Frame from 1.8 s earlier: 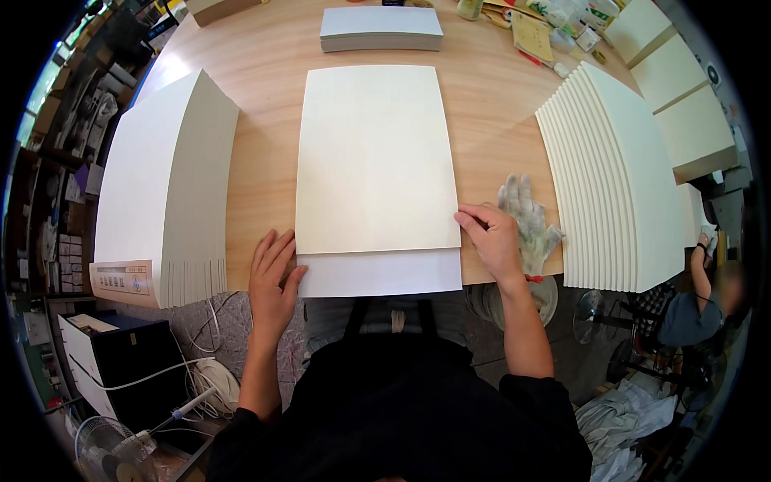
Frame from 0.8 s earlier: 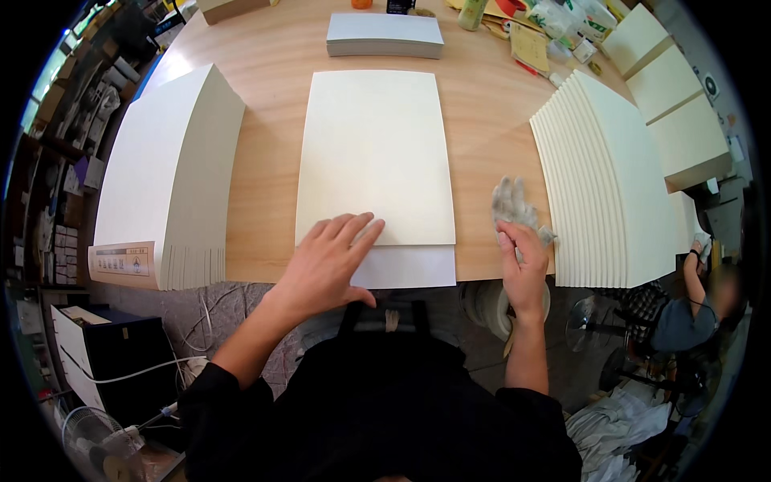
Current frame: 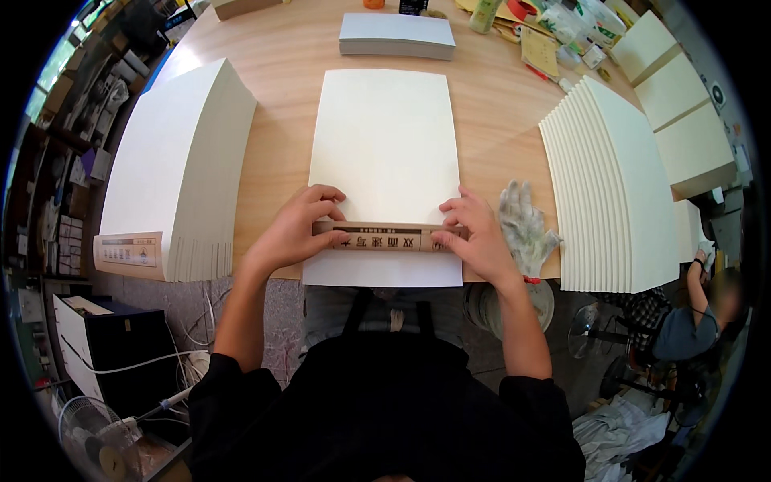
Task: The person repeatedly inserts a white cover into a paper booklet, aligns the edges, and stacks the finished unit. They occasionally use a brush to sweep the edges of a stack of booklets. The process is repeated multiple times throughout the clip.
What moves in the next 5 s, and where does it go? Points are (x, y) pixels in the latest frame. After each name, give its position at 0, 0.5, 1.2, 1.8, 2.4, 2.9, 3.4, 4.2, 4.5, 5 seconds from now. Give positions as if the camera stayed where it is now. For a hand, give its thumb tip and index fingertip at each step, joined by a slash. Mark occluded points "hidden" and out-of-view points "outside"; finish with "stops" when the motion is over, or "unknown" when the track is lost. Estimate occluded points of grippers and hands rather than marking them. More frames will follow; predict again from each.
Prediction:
cream paper booklet: (385, 154) (385, 154) (385, 154) (385, 154) (385, 154) (385, 154) (385, 154) (385, 154) (389, 135) (220, 124)
brown and white printed cover strip: (387, 237) (386, 223) (397, 227) (398, 227) (395, 227) (386, 225) (388, 227) (396, 225) (392, 196) (198, 206)
grey work glove with red cuff: (525, 230) (525, 230) (517, 217) (372, 238) (377, 237) (516, 223) (356, 233) (524, 217) (526, 245) (526, 245)
left hand: (345, 241)/(336, 222) (356, 224)/(336, 216) (393, 206)/(444, 213) (406, 209)/(443, 218) (387, 215)/(444, 219) (363, 220)/(403, 206) (361, 216)/(412, 177) (378, 242)/(393, 221) (373, 192)/(369, 185) (153, 210)/(152, 198)
right hand: (437, 238)/(448, 231) (433, 220)/(451, 221) (512, 232)/(514, 226) (336, 266)/(334, 258) (331, 261)/(330, 254) (519, 232)/(517, 224) (311, 257)/(310, 249) (524, 231)/(522, 221) (513, 184)/(511, 184) (318, 96)/(307, 86)

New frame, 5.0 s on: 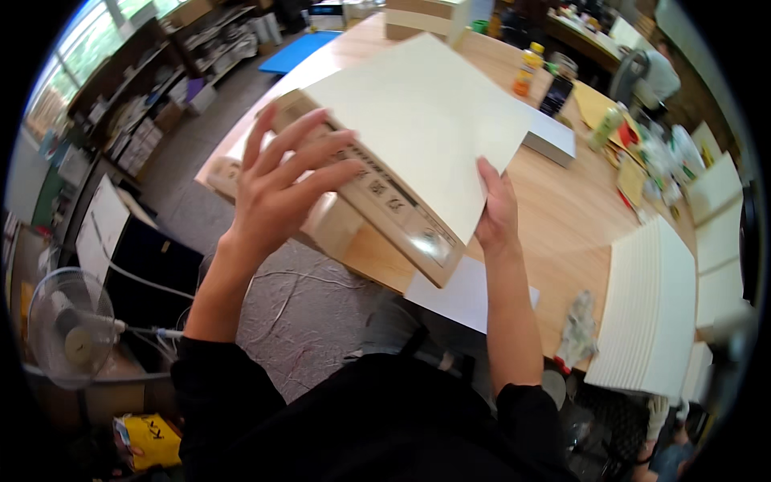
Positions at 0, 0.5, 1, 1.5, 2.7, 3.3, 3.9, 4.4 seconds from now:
cream paper booklet: (404, 139) (314, 137) (324, 126) stops
cream paper booklet: (676, 304) (676, 304) (676, 304) (671, 315) (610, 274) (499, 225) stops
brown and white printed cover strip: (373, 193) (270, 199) (267, 190) stops
brown and white printed cover strip: (460, 295) (460, 295) (460, 295) (460, 295) (460, 295) (460, 295) (460, 295) (454, 317)
grey work glove with red cuff: (578, 330) (578, 330) (578, 330) (600, 345) hidden (582, 323) stops
left hand: (333, 172)/(343, 163) (231, 202)/(225, 168) (181, 215)/(181, 164) (645, 349)/(660, 346) (595, 212)/(604, 218) (445, 222)/(440, 230) (429, 225)/(426, 231) (402, 283)/(411, 256)
right hand: (480, 158)/(470, 145) (356, 125)/(374, 126) (511, 252)/(508, 247) (588, 362)/(598, 357) (619, 377)/(620, 351) (540, 294)/(541, 282) (532, 296)/(534, 281) (535, 295)/(537, 289)

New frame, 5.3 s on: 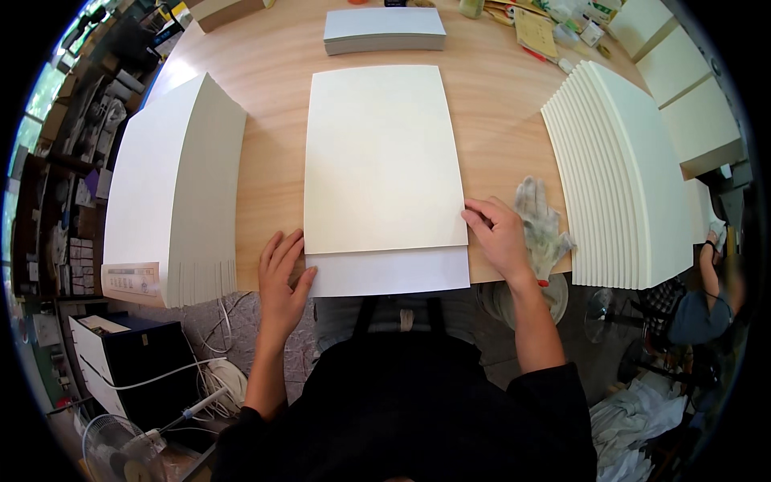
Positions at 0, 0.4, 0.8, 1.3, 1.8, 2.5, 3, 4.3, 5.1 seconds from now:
cream paper booklet: (384, 157) (382, 149) (382, 149) (382, 149) (382, 149) (382, 149) (382, 149) (382, 149) (198, 134)
brown and white printed cover strip: (130, 281) (130, 281) (130, 281) (130, 281) (130, 281) (130, 281) (130, 281) (130, 281) (167, 240)
brown and white printed cover strip: (387, 272) (405, 270) (402, 270) (391, 232) (392, 232) (395, 231) (402, 229) (395, 230) (164, 243)
grey work glove with red cuff: (540, 229) (540, 229) (540, 229) (540, 229) (540, 229) (470, 223) (377, 234) (524, 217) (519, 249)
left hand: (310, 272)/(303, 239) (381, 299)/(392, 226) (362, 279)/(374, 224) (350, 237)/(333, 224) (356, 226)/(349, 206) (405, 205)/(439, 211) (411, 201)/(451, 211) (366, 241)/(389, 211) (127, 246)/(122, 234)
right hand: (468, 213)/(468, 204) (493, 215)/(487, 209) (455, 288)/(462, 229) (440, 228)/(455, 217) (440, 219)/(453, 214) (488, 245)/(487, 237) (352, 272)/(341, 260) (531, 226)/(528, 214) (280, 105)/(272, 90)

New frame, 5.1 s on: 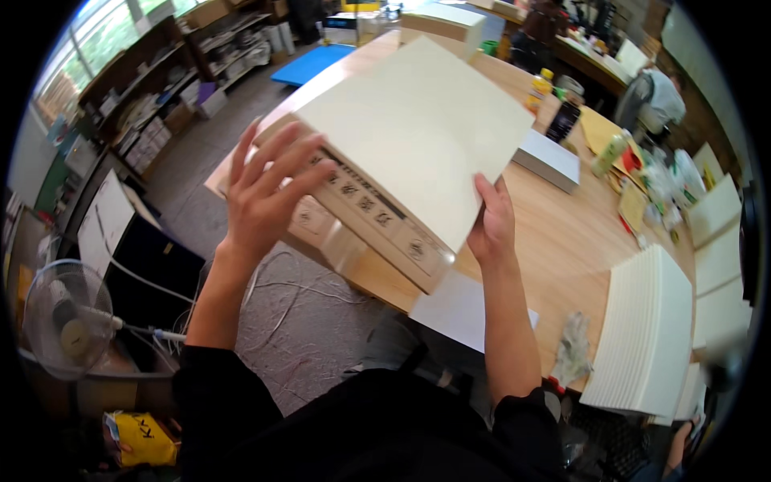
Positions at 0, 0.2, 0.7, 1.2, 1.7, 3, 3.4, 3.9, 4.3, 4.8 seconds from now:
cream paper booklet: (404, 147) (330, 145) (335, 157) (342, 144) stops
cream paper booklet: (672, 331) (672, 331) (672, 331) (672, 331) (662, 337) (569, 261) (504, 251) stops
brown and white printed cover strip: (361, 205) (290, 212) (278, 208) (284, 202) stops
brown and white printed cover strip: (361, 205) (287, 212) (278, 208) (284, 202) stops
brown and white printed cover strip: (460, 311) (460, 311) (460, 311) (460, 311) (460, 311) (460, 311) (460, 311) (460, 311) (457, 335) (454, 336)
grey work glove with red cuff: (572, 349) (572, 349) (572, 349) (583, 338) (618, 367) hidden (580, 333) stops
left hand: (312, 179)/(325, 168) (240, 205)/(235, 175) (232, 199)/(224, 172) (453, 262)/(476, 217) (637, 380)/(653, 376) (520, 204)/(531, 213) (454, 245)/(448, 251) (439, 246)/(434, 246) (410, 301)/(418, 275) (409, 302)/(414, 275)
right hand: (479, 176)/(472, 159) (390, 143)/(390, 138) (386, 154)/(388, 157) (559, 346)/(564, 342) (588, 382)/(604, 375) (598, 344)/(598, 317) (546, 312)/(543, 302) (539, 312)/(538, 303) (538, 316)/(537, 312) (533, 318)/(536, 312)

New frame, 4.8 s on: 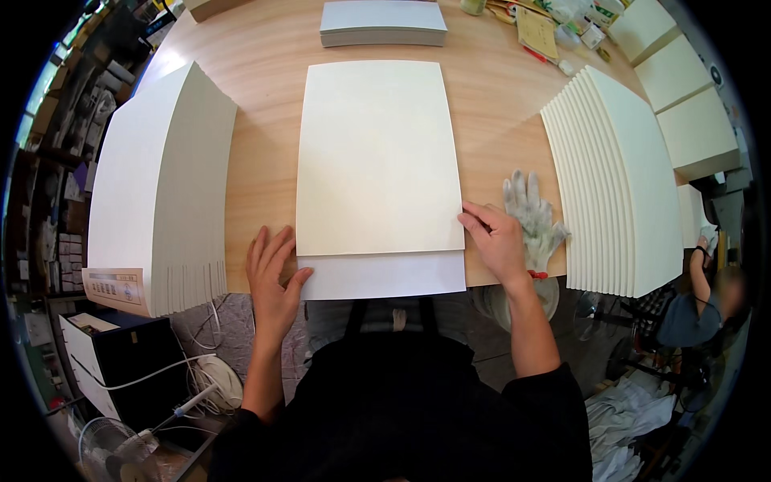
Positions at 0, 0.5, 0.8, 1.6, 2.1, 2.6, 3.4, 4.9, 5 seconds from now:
brown and white printed cover strip: (382, 276) (381, 275) (382, 275) (396, 272) (399, 272) (388, 233) (392, 232) stops
grey work glove with red cuff: (534, 223) (534, 223) (534, 223) (530, 199) (532, 222) (532, 222) (518, 215) (341, 239) (341, 239)
left hand: (307, 272)/(294, 241) (307, 271)/(295, 241) (309, 271)/(297, 240) (364, 285)/(362, 223) (357, 282)/(365, 225) (352, 231)/(330, 221) (394, 206)/(450, 217) (358, 217)/(446, 215) (357, 215)/(446, 216)
right hand: (463, 216)/(465, 206) (462, 216)/(464, 205) (463, 216)/(465, 206) (515, 214)/(509, 205) (458, 283)/(467, 236) (440, 223)/(458, 217) (521, 221)/(521, 215) (295, 265)/(292, 253) (303, 266)/(300, 255)

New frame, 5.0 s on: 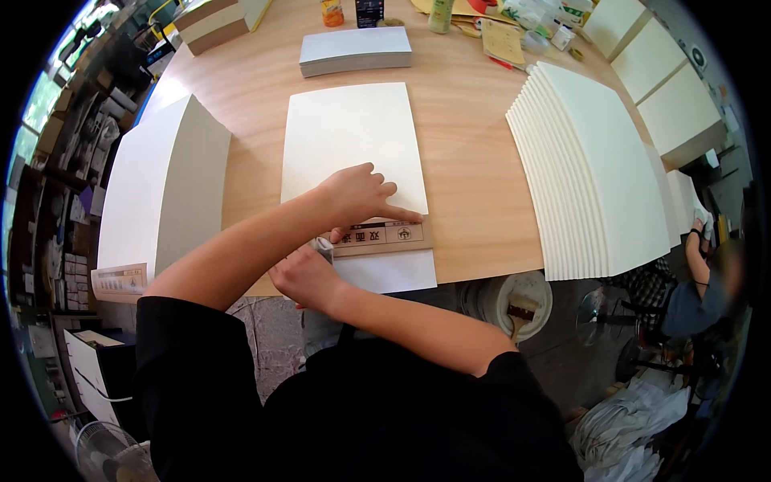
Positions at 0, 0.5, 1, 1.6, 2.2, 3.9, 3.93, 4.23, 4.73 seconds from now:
cream paper booklet: (353, 157) (353, 157) (351, 129) (144, 192) (139, 210) (139, 186) stops
cream paper booklet: (612, 163) (612, 163) (612, 163) (612, 163) (612, 163) (626, 160) (627, 152) (540, 170) (370, 172)
brown and white printed cover strip: (367, 237) (371, 235) (344, 172) (132, 283) (128, 285) (118, 284) stops
grey work glove with red cuff: (322, 247) (492, 207) (501, 225) stops
left hand: (337, 226)/(418, 221) (353, 245)/(376, 216) (310, 159)/(307, 160) (125, 293)/(104, 271) (120, 293)/(107, 274) (622, 185)/(628, 166) (613, 169)/(620, 149) (461, 117)/(487, 90) (298, 197)/(307, 205)
right hand: (289, 273)/(287, 263) (494, 227)/(491, 216) (447, 151)/(438, 163) (167, 157)/(173, 154) (171, 166)/(187, 160) (577, 274)/(610, 256) (589, 283)/(610, 261) (595, 269)/(575, 232) (444, 209)/(432, 192)

